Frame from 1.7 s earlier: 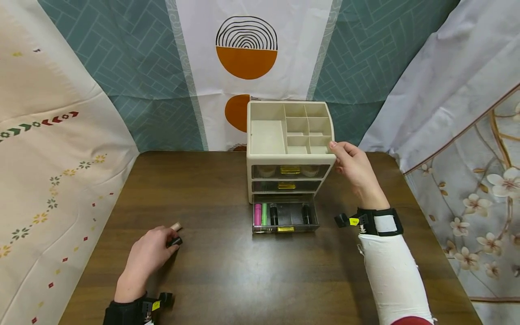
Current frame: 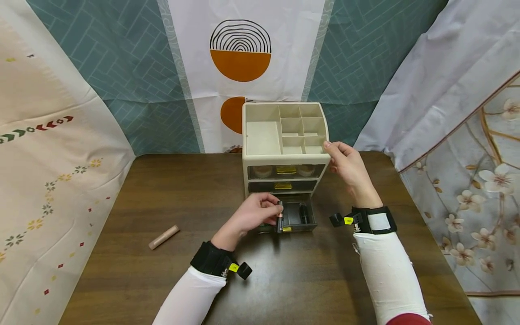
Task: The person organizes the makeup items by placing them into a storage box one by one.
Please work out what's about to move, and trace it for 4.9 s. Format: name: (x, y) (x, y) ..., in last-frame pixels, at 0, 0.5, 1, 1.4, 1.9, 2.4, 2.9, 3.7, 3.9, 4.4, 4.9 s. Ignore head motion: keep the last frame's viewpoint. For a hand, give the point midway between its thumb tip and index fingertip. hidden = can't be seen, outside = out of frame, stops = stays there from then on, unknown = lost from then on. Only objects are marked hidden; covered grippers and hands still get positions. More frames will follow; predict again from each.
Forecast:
black lipstick tube: (279, 218) (295, 216) stops
beige makeup tube: (164, 237) (164, 237) (164, 237) (164, 237) (164, 237) (164, 237) (164, 237) (166, 236) (167, 236) (168, 235) (181, 229)
left hand: (278, 207) (293, 205) (297, 205) (296, 206) (296, 204) (297, 206) (266, 205) (167, 239) (167, 239) (166, 238) (180, 231)

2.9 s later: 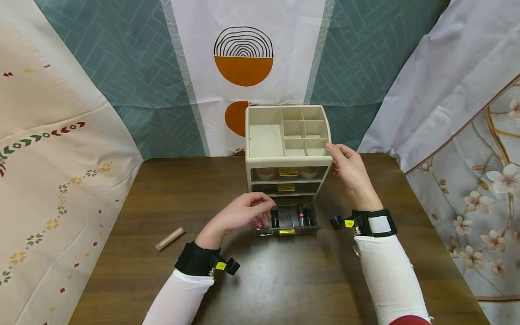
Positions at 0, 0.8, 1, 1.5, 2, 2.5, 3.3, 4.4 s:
beige makeup tube: (170, 238) (172, 238) (173, 238) (174, 236) (187, 230) (257, 218) (293, 211) (289, 215)
left hand: (269, 207) (174, 240) (173, 240) (173, 239) (185, 232) (255, 210) (291, 216) unknown

